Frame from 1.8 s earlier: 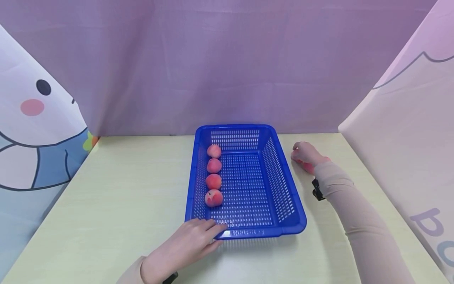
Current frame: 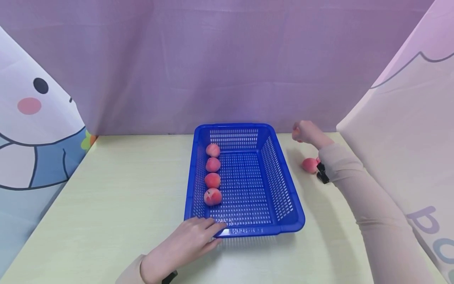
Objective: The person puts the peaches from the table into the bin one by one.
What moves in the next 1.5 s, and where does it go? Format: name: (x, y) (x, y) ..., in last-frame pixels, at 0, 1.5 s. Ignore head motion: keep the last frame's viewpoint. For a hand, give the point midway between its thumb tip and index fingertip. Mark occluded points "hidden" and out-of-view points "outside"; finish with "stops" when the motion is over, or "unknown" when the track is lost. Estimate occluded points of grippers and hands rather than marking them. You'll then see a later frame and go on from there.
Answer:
pink and yellow peach: (297, 135) (272, 117)
right hand: (295, 133) (269, 116)

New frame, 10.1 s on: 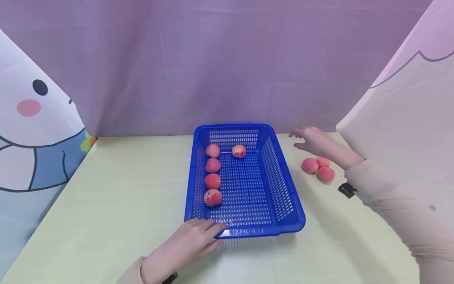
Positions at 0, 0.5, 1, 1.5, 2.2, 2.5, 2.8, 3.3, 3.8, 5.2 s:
right hand: (291, 142) (305, 149) (314, 158) (320, 166) (322, 171) (321, 171) (320, 173) (320, 175) (321, 174) (323, 170)

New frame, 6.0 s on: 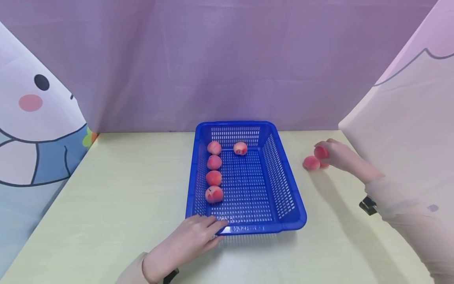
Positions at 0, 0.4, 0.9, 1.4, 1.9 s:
pink peach: (321, 153) (314, 146) (303, 138) (287, 133) hidden
right hand: (319, 153) (312, 147) (300, 140) (284, 135) unknown

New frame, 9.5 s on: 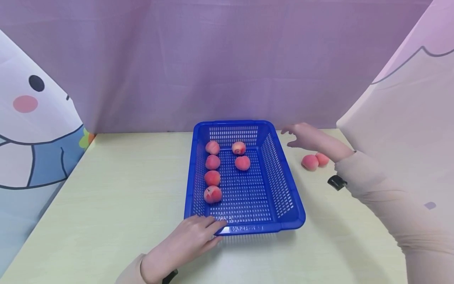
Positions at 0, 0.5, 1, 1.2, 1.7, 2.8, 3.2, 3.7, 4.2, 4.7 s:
right hand: (283, 139) (294, 139) (300, 145) (302, 148) (304, 152) (304, 160) stops

